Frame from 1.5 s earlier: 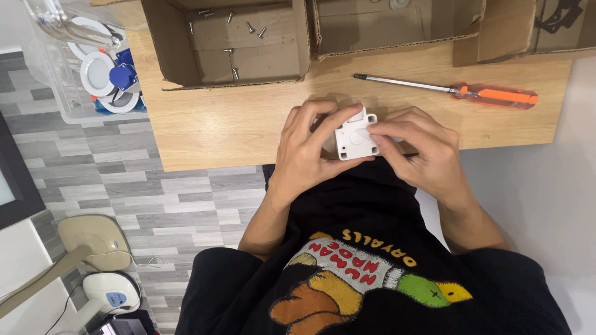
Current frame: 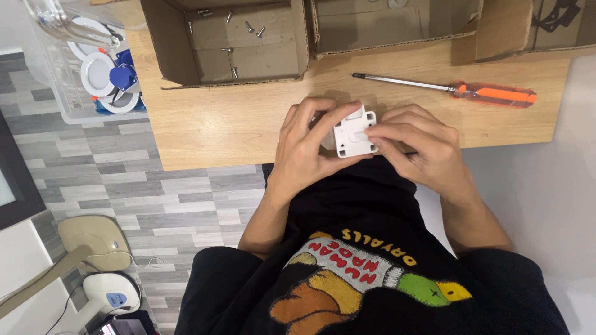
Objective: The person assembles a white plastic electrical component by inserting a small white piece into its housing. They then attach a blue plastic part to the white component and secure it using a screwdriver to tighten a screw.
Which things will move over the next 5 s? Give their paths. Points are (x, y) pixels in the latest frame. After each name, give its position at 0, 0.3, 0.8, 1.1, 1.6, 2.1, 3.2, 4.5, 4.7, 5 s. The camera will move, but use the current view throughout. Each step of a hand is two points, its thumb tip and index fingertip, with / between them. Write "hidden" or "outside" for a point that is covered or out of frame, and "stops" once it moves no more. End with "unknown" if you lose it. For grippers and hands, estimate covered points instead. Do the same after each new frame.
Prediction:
white square plastic housing: (354, 134) (355, 134) (354, 134) (354, 133) (353, 134) (350, 135) (346, 130) outside outside outside
thin white plastic pry pick: (361, 135) (363, 132) (361, 136) (361, 137) (362, 137) (334, 132) (328, 145) (393, 132) (397, 131) (389, 126)
left hand: (368, 153)/(356, 103) (369, 154)/(358, 103) (368, 154)/(357, 104) (367, 154)/(358, 104) (367, 155)/(357, 105) (370, 155)/(347, 98) (365, 151)/(348, 104) outside outside (431, 267)/(446, 250)
right hand: (371, 134)/(365, 132) (372, 131)/(366, 128) (373, 134)/(365, 133) (373, 134)/(366, 133) (372, 136)/(367, 135) (348, 126)/(342, 129) (340, 141)/(332, 145) (392, 132)/(387, 128) (393, 131)/(390, 124) (387, 126)/(385, 123)

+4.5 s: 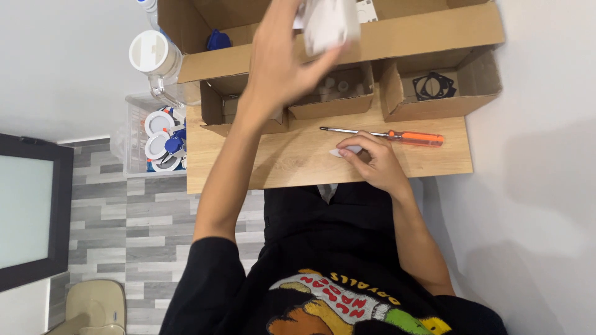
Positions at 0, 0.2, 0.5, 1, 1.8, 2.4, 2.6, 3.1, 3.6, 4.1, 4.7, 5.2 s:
white square plastic housing: (331, 23) outside (339, 6) (339, 6) hidden hidden hidden hidden hidden hidden hidden hidden
thin white plastic pry pick: (343, 152) (344, 150) (342, 150) (339, 148) (333, 147) (322, 144) (321, 145) (328, 146) (329, 147) hidden hidden hidden
white socket with blue lid: (175, 143) (175, 143) (175, 143) (175, 143) (175, 143) (175, 143) (173, 134) (141, 149) (241, 161) (307, 161) stops
small white threaded plug: hidden hidden hidden hidden hidden hidden hidden hidden (258, 162) (287, 163) (321, 164) (318, 159)
left hand: (342, 42)/(313, 7) (344, 0)/outside (377, 249)/(389, 237) (364, 292)/(376, 297) (189, 217)/(196, 203) (184, 149)/(186, 133) (178, 152)/(183, 138) (149, 152)/(128, 140) (264, 179)/(263, 154) (318, 173)/(328, 159) (331, 172)/(325, 154) (333, 166)/(330, 150)
right hand: (341, 151)/(339, 149) (342, 150)/(340, 146) (340, 150)/(339, 148) (337, 147)/(337, 146) (335, 145)/(335, 143) (327, 140)/(327, 136) (327, 141)/(327, 137) (328, 146)/(330, 139) (321, 160)/(327, 145) (321, 179)/(324, 143) (325, 179)/(327, 148) (324, 179)/(328, 148)

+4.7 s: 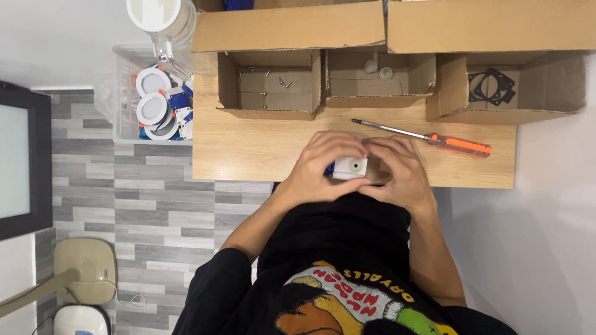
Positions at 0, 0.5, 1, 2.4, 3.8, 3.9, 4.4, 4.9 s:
small white threaded plug: (356, 166) (358, 164) (356, 164) (326, 126) (333, 94) (334, 92) (334, 77) (335, 64)
left hand: (371, 181)/(367, 159) (375, 175)/(374, 156) (362, 171)/(370, 161) (333, 139)/(326, 137) (344, 89)/(345, 93) (350, 93)/(350, 86) (358, 93)/(347, 93) (367, 135)/(374, 133)

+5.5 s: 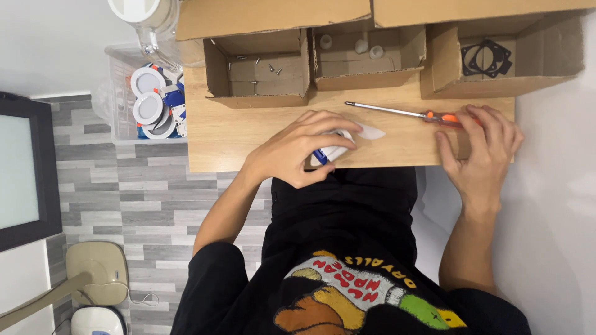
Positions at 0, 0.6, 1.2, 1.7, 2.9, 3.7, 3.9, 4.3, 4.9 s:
orange-handled screwdriver: (425, 115) (430, 136) (421, 173) (419, 171) (417, 175) (416, 173) (418, 171) stops
left hand: (333, 165)/(354, 150) (338, 166)/(337, 133) (350, 158)/(338, 128) (351, 158)/(339, 128) (351, 158)/(342, 126) stops
right hand: (443, 127)/(456, 117) (454, 151)/(466, 145) (468, 189)/(466, 179) (463, 185)/(460, 175) (449, 188)/(444, 182) (454, 177)/(448, 174) (454, 187)/(460, 174) (463, 171)/(445, 173) (458, 181)/(451, 167)

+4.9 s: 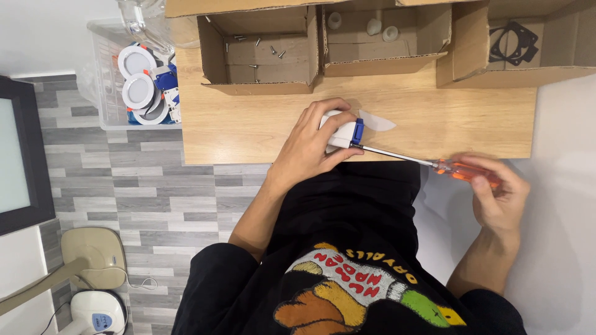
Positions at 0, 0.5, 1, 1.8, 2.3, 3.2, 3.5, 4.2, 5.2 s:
orange-handled screwdriver: (435, 165) (437, 167) (437, 171) (439, 170) (439, 168) (442, 166) (441, 165) (441, 166) (453, 164)
left hand: (363, 151)/(354, 115) (362, 151)/(354, 116) (362, 150)/(353, 116) (363, 150)/(353, 115) (363, 147)/(355, 112) (363, 147)/(353, 112) (363, 147)/(354, 113) (350, 147)/(353, 112) (352, 139)/(350, 131)
right hand: (474, 176)/(466, 161) (463, 181)/(475, 165) (470, 174)/(470, 167) (472, 178)/(477, 171) (477, 170)/(470, 165) (473, 178)/(480, 165) (462, 184)/(475, 159) (479, 176)/(472, 160) (490, 184)/(496, 171)

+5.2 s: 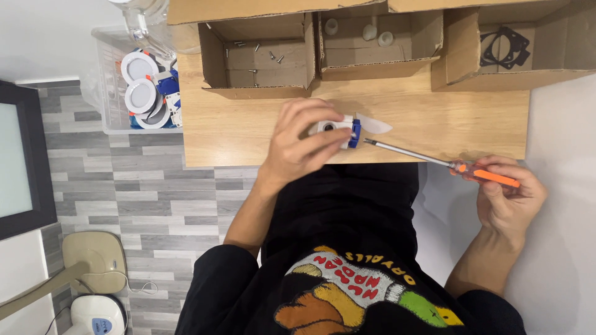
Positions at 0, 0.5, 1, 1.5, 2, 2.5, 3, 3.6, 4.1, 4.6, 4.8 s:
orange-handled screwdriver: (450, 165) (464, 152) (463, 159) (446, 162) (439, 162) (434, 165) stops
left hand: (350, 140)/(347, 131) (299, 101)/(285, 102) (357, 159)/(341, 121) (350, 154)/(346, 129) (348, 152)/(354, 131) (355, 158)/(355, 131) stops
right hand: (487, 184)/(492, 171) (500, 180)/(504, 163) (523, 169)/(518, 163) (506, 168)/(501, 162) (496, 165)/(488, 160) (466, 178)/(475, 168) (476, 159)/(463, 159) (464, 175)/(469, 155) (459, 176)/(478, 164) (463, 175)/(468, 165) (460, 179)/(476, 168)

